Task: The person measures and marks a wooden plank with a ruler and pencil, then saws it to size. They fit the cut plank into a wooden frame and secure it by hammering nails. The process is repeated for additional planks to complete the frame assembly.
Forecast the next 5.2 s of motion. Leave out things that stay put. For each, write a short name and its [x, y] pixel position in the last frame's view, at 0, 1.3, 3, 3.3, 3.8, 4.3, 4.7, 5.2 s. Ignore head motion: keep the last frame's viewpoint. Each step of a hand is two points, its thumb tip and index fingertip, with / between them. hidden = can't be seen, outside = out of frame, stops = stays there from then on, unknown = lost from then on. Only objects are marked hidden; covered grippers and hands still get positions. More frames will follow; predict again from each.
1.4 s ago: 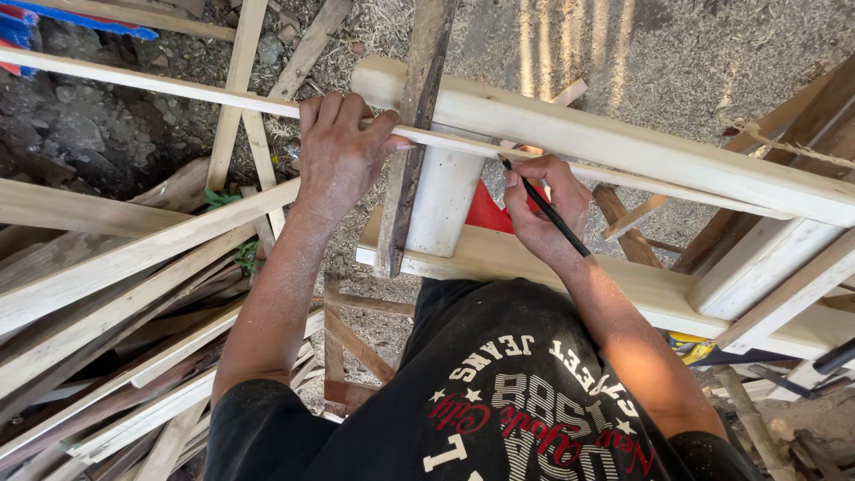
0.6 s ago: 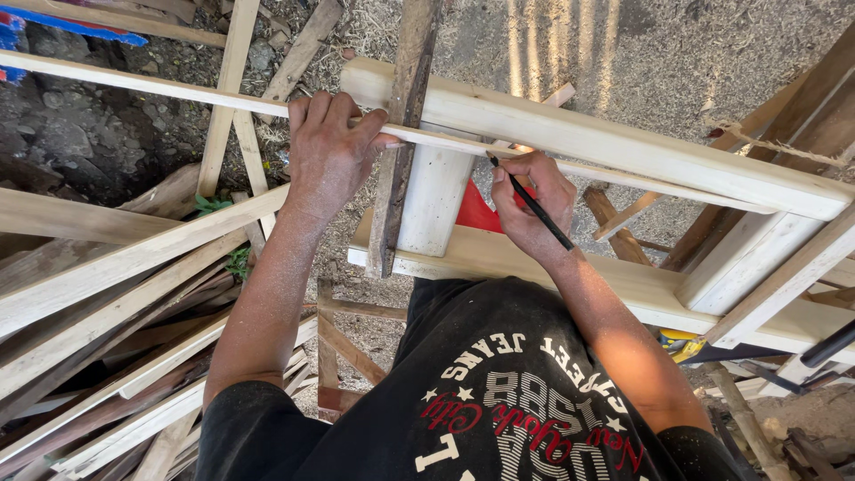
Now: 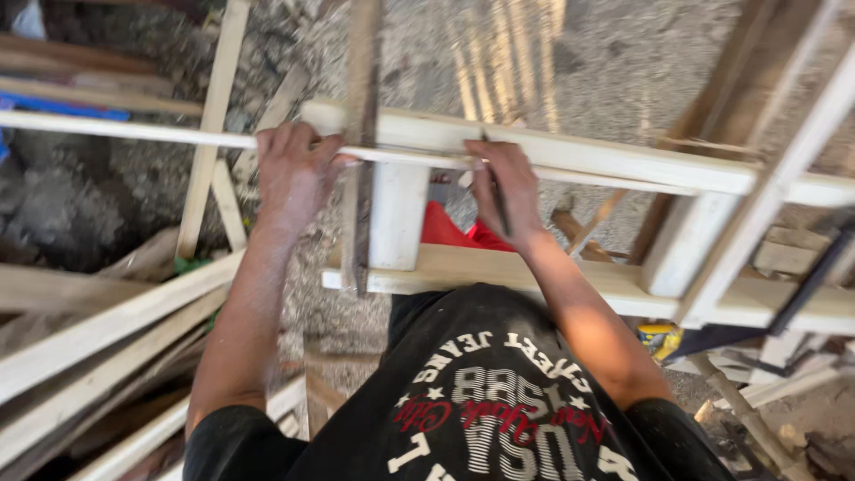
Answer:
thin pale wooden strip: [374, 154] [585, 209] [576, 255] [576, 255] [576, 255] [576, 255] [576, 255] [559, 244]
black pencil: [497, 191] hidden hidden [650, 396] [535, 344] [501, 281] [531, 273] [557, 266]
metal try square ruler: hidden hidden [701, 302] [604, 319] [526, 206] [477, 192] [473, 178] [476, 181]
left hand: [351, 164]/[338, 144] [509, 197]/[542, 182] [572, 310]/[590, 280] [571, 332]/[576, 320] [517, 298]/[519, 265] [490, 255]/[486, 250] [495, 232]/[497, 232] [498, 230]/[501, 226]
right hand: [479, 165]/[470, 148] outside [702, 358]/[700, 359] [649, 356]/[660, 359] [525, 310]/[523, 288] [492, 252]/[485, 248] [520, 250]/[521, 245] [549, 243]/[553, 234]

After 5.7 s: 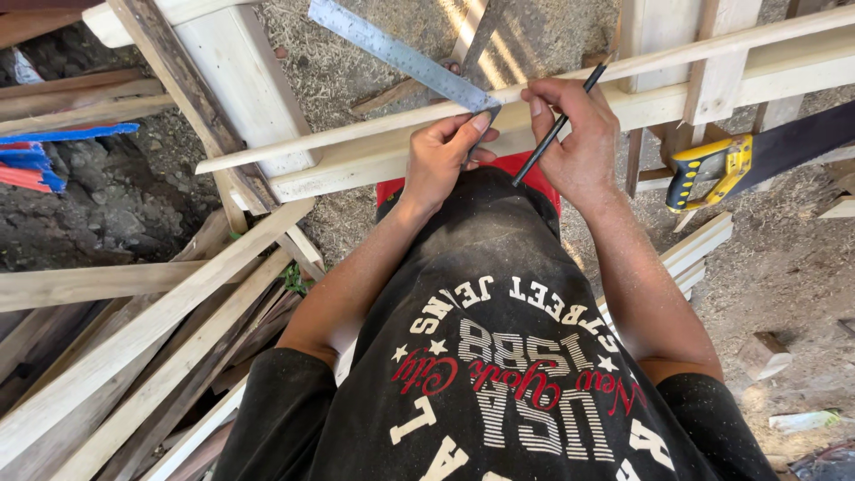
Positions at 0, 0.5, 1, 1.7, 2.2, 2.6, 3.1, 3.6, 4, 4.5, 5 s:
black pencil: [560, 123] [562, 116] [562, 116] [563, 111] [544, 121] [538, 119] [584, 106] [566, 132] [566, 122] stops
metal try square ruler: [430, 72] [434, 57] [433, 57] [429, 55] [432, 56] stops
right hand: [538, 97]/[536, 85] [536, 100]/[535, 86] [534, 98]/[532, 89] [534, 97]/[530, 86] [514, 110]/[519, 89] [510, 111]/[515, 108] [553, 89]/[552, 67] [542, 103]/[534, 86] [533, 101]/[528, 81] stops

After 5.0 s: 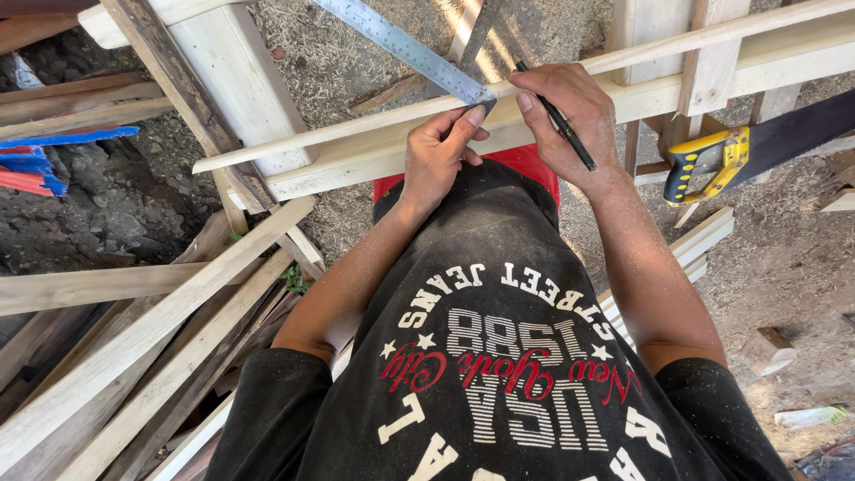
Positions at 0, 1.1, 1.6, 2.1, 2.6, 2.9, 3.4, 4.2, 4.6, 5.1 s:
thin pale wooden strip: [505, 88] [512, 83] [520, 74] [570, 34] stops
black pencil: [557, 118] [547, 136] [549, 125] [560, 204] [778, 282] outside outside outside outside outside
metal try square ruler: [425, 60] [419, 55] [410, 48] [411, 61] [697, 87] [803, 205] outside outside stops
left hand: [475, 114]/[484, 108] [475, 110]/[483, 108] [475, 109]/[483, 105] [487, 117]/[496, 118] [574, 191]/[580, 171] [629, 193]/[634, 175] [630, 139]/[619, 121] [514, 160]/[503, 150] [465, 92]/[459, 86] [435, 95]/[437, 106]
right hand: [520, 96]/[516, 79] [522, 116]/[521, 108] [524, 108]/[524, 103] [561, 115]/[559, 101] [602, 160]/[590, 161] [682, 204]/[679, 194] outside outside outside [699, 92]/[684, 102]

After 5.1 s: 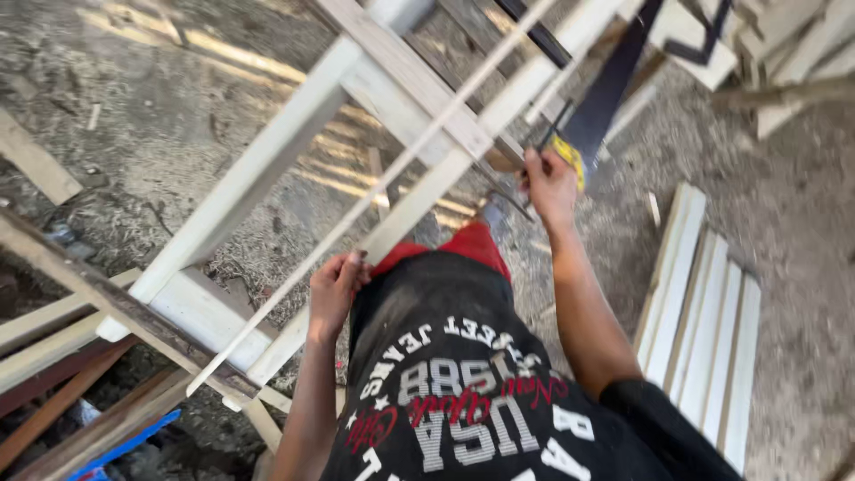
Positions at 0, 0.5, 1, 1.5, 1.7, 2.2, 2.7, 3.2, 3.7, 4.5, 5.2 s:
thin pale wooden strip: [381, 184] [387, 181] [368, 128] [471, 140] [473, 128] [483, 130] [472, 129] [459, 95] [463, 100] [466, 102] [469, 104]
black pencil: [552, 130] [448, 170] [443, 114] stops
hand saw with yellow handle: [596, 107] [596, 107] [596, 107] [611, 114] [625, 126] [671, 291] [691, 276] [495, 186] [467, 170] [463, 142] [458, 85]
left hand: [358, 246]/[369, 251] [331, 240]/[317, 233] [311, 193]/[295, 181] [369, 174]/[353, 163] [423, 143]/[411, 131] [438, 130]/[433, 115] [414, 92]/[427, 87] [403, 66]/[412, 48] [434, 73]/[425, 56] [429, 72]/[423, 57] [436, 75]/[430, 61]
right hand: [528, 143]/[530, 152] [462, 186]/[474, 183] [453, 140]/[466, 130] [564, 185]/[591, 174] [555, 210]/[574, 191] [635, 327]/[627, 329] [634, 378]/[620, 353] [497, 303]/[508, 263] [480, 291]/[487, 256] [478, 255]/[481, 222] [466, 187]/[464, 179]

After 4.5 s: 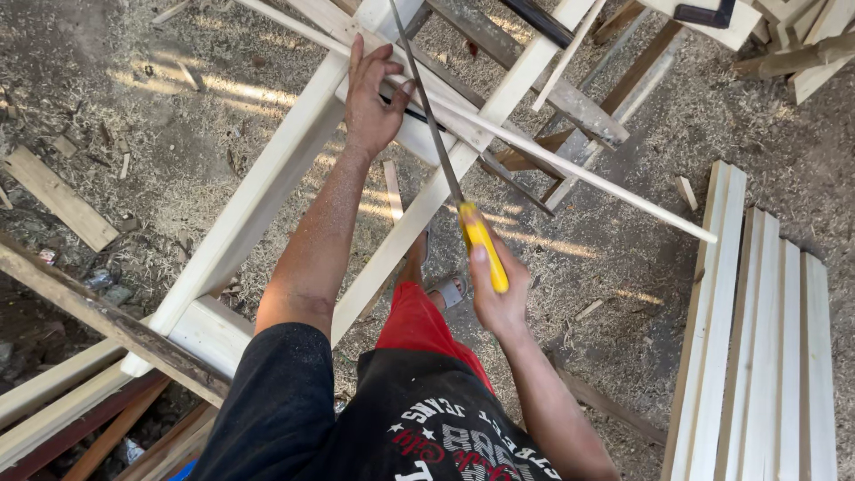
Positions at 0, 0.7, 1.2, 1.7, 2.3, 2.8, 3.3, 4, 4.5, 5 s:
thin pale wooden strip: [454, 108] [456, 108] [454, 116] [448, 108] [458, 114] [448, 102] [486, 107] [301, 46] [306, 82] [330, 177]
hand saw with yellow handle: [438, 144] [426, 91] [425, 124] [435, 156] [452, 176] [422, 84] [427, 40] [420, 44] [705, 89] [639, 52]
left hand: [409, 89]/[400, 78] [416, 90]/[407, 79] [415, 91]/[405, 82] [413, 92]/[405, 85] [413, 88]/[413, 84] [414, 86]/[414, 82] [420, 93]/[420, 83] [417, 99]/[419, 88] [396, 126]/[405, 102] [398, 163]/[398, 132]
right hand: [477, 248]/[478, 216] [458, 187]/[457, 179] [460, 220]/[465, 195] [476, 262]/[482, 235] [492, 285]/[498, 260] [457, 183]/[462, 163] [449, 131]/[449, 127] [444, 109]/[443, 111] [638, 160]/[685, 130] [581, 141]/[617, 100]

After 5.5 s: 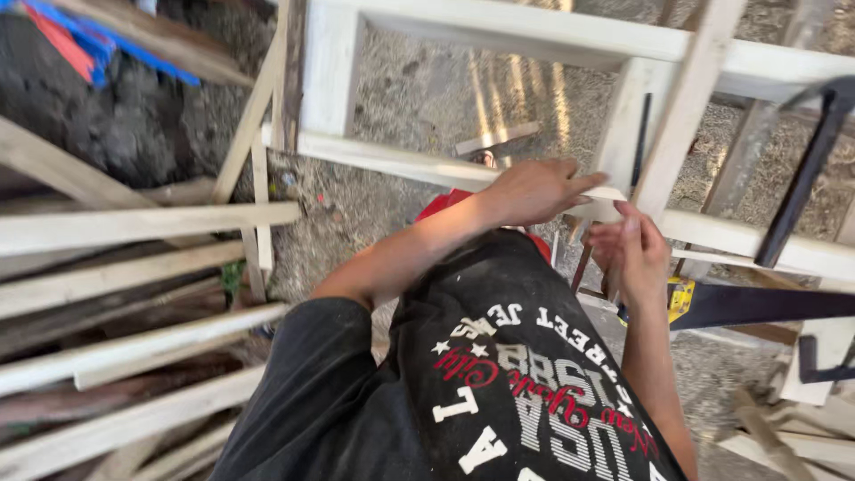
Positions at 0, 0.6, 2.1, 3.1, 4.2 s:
thin pale wooden strip: [468, 174] [527, 161] [493, 202] [468, 192] [473, 188]
black claw hammer: [808, 167] [808, 167] [822, 161] [606, 227] [764, 107]
left hand: [581, 209]/[601, 177] [534, 179]/[540, 159] [492, 215]/[493, 210] [494, 206]/[496, 201] [520, 160]/[518, 152]
right hand: [630, 224]/[617, 216] [682, 170]/[678, 169] [804, 197]/[833, 186] [600, 250]/[611, 250] [704, 166]/[692, 162]

